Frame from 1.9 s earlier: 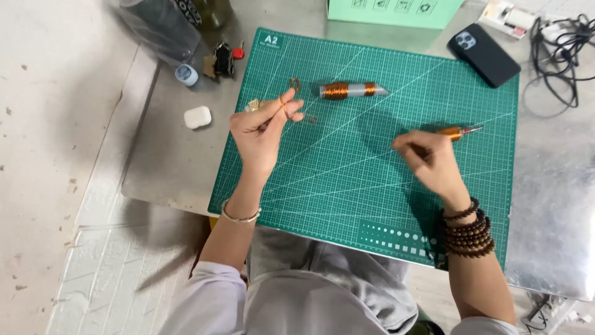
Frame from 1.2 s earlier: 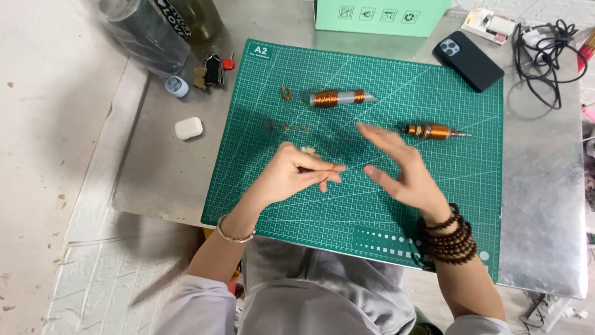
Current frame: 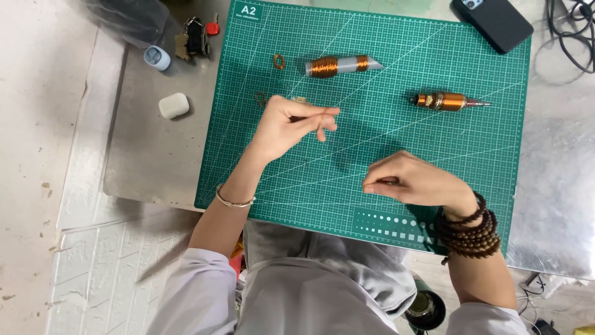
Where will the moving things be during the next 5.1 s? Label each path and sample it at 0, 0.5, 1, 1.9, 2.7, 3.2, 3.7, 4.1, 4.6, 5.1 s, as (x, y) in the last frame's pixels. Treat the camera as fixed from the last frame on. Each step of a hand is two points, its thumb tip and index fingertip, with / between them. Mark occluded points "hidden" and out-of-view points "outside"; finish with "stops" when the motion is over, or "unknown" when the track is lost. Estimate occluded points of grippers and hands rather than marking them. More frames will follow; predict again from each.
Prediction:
thin copper wire coil: (326, 113) (324, 142) (239, 73) (340, 160) (324, 139) (322, 142) (333, 150) (333, 148) (336, 166) (342, 171)
left hand: (329, 121)/(337, 113) (323, 150)/(329, 148) (246, 66)/(253, 67) (333, 170)/(345, 161) (326, 154)/(331, 138) (331, 151)/(336, 144) (333, 160)/(336, 161) (334, 154)/(337, 157) (338, 175)/(342, 173) (343, 185)/(353, 176)
right hand: (370, 188)/(358, 197) (480, 97)/(465, 101) (427, 142)/(416, 150) (353, 164)/(339, 166) (468, 96)/(457, 105) (458, 132)/(445, 135) (480, 102)/(468, 104) (472, 126)/(459, 127) (480, 98)/(469, 100) (432, 93)/(426, 96)

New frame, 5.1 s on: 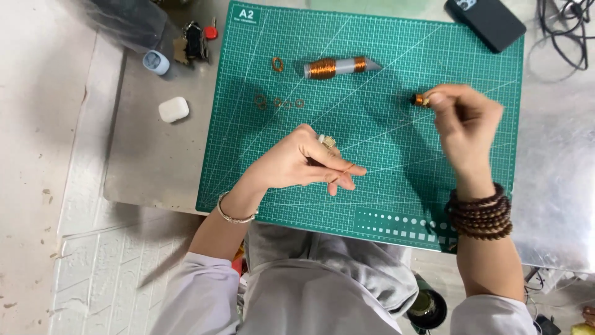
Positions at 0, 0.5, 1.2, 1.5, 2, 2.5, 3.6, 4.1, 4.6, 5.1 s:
thin copper wire coil: (345, 172) (317, 71) (350, 118) (359, 133) (355, 130) (362, 162) (357, 136) (358, 118) (378, 167) (378, 170)
left hand: (347, 186)/(357, 177) (328, 71)/(331, 52) (352, 124)/(359, 120) (355, 140)/(363, 137) (351, 134)/(359, 129) (365, 172)/(377, 166) (363, 144)/(371, 132) (364, 123)/(373, 111) (381, 174)/(391, 166) (379, 178)/(390, 171)
right hand: (433, 94)/(427, 97) (359, 144)/(349, 146) (401, 136)/(392, 135) (416, 122)/(407, 124) (423, 124)/(415, 124) (409, 121)/(401, 123) (367, 138)/(360, 144) (355, 145)/(345, 146) (385, 113)/(378, 119) (416, 101)/(406, 106)

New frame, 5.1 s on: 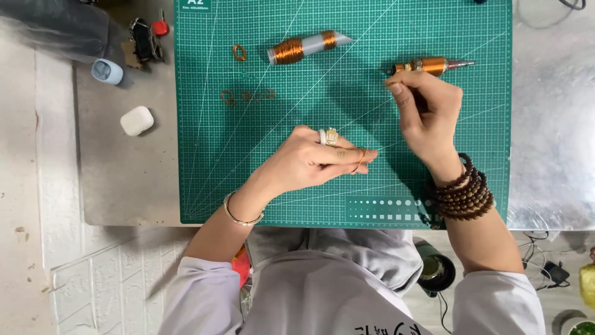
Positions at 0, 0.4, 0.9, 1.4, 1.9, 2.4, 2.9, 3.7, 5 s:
thin copper wire coil: (360, 161) (358, 157) (336, 112) (332, 110) (345, 147) (302, 120) (351, 165) (356, 175) (349, 155)
left hand: (362, 170)/(372, 162) (357, 164)/(367, 158) (334, 122)/(344, 111) (331, 116)/(341, 106) (354, 158)/(362, 145) (315, 127)/(318, 112) (353, 169)/(363, 170) (361, 191)/(368, 182) (358, 170)/(361, 152)
right hand: (394, 76)/(383, 83) (338, 122)/(331, 128) (390, 141)/(378, 151) (390, 130)/(380, 106) (380, 134)/(364, 108) (375, 179)/(352, 167) (382, 166)/(345, 129) (363, 140)/(358, 143) (354, 131)/(343, 142)

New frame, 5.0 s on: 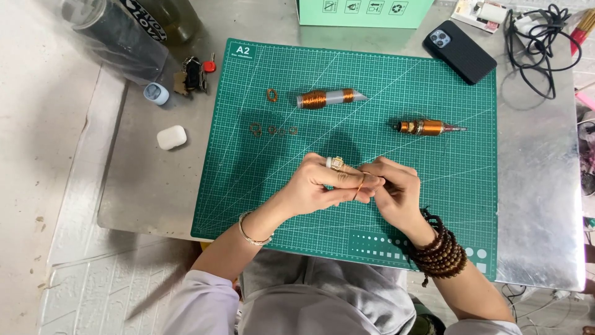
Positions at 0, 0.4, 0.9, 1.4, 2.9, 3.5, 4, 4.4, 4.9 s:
thin copper wire coil: (360, 186) (352, 179) (356, 165) (355, 158) (356, 154) (361, 167) (360, 165) (361, 169) (362, 174)
left hand: (367, 200)/(372, 183) (361, 187)/(366, 174) (361, 170)/(366, 162) (358, 163)/(366, 151) (356, 158)/(362, 148) (358, 172)/(366, 166) (357, 174)/(365, 167) (360, 176)/(365, 170) (358, 181)/(362, 178)
right hand: (366, 168)/(355, 176) (361, 179)/(355, 186) (353, 185)/(345, 183) (349, 182)/(340, 181) (366, 181)/(359, 182) (373, 175)/(367, 176) (371, 180)/(363, 181) (376, 174)/(370, 177) (371, 177)/(366, 180)

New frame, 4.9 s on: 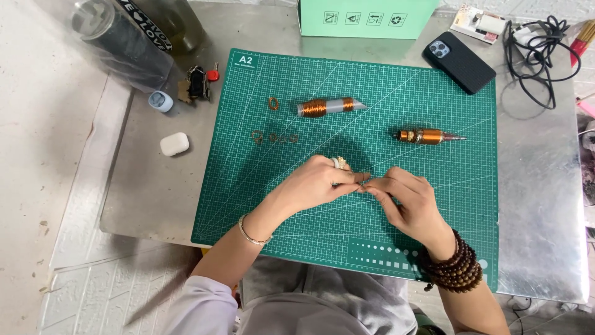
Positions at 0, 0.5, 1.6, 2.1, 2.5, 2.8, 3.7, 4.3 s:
thin copper wire coil: (361, 182) (361, 198) (349, 181) (350, 159) (350, 164) (347, 155) (357, 169) (357, 173)
left hand: (356, 190)/(360, 186) (364, 211)/(372, 202) (361, 193)/(366, 177) (352, 163)/(360, 155) (353, 168)/(361, 153) (349, 158)/(355, 145) (353, 173)/(361, 168) (355, 179)/(363, 172)
right hand: (369, 186)/(364, 189) (375, 179)/(369, 183) (361, 181)/(354, 189) (349, 189)/(340, 191) (340, 187)/(330, 191) (345, 188)/(334, 192) (361, 190)/(354, 194) (368, 188)/(358, 191)

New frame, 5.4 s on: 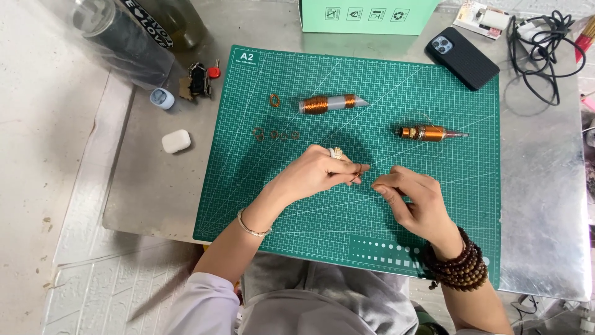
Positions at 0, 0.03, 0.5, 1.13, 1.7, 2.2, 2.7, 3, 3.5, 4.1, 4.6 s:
thin copper wire coil: (359, 172) (359, 173) (360, 175) (363, 180) (366, 195) (363, 185) (355, 163) (354, 152) (357, 164) (364, 193) (363, 191)
left hand: (356, 180)/(363, 173) (356, 181)/(363, 174) (358, 185)/(364, 179) (359, 187)/(365, 186) (367, 200)/(375, 197) (361, 192)/(371, 184) (359, 169)/(366, 152) (355, 159)/(363, 147) (352, 170)/(360, 165) (362, 200)/(374, 193) (365, 201)/(372, 190)
right hand: (377, 183)/(368, 187) (377, 184)/(369, 187) (371, 190)/(363, 194) (377, 184)/(371, 191) (381, 171)/(377, 178) (369, 169)/(363, 175) (346, 186)/(337, 189) (350, 185)/(340, 189) (369, 180)/(361, 184) (378, 174)/(369, 180) (383, 168)/(377, 176)

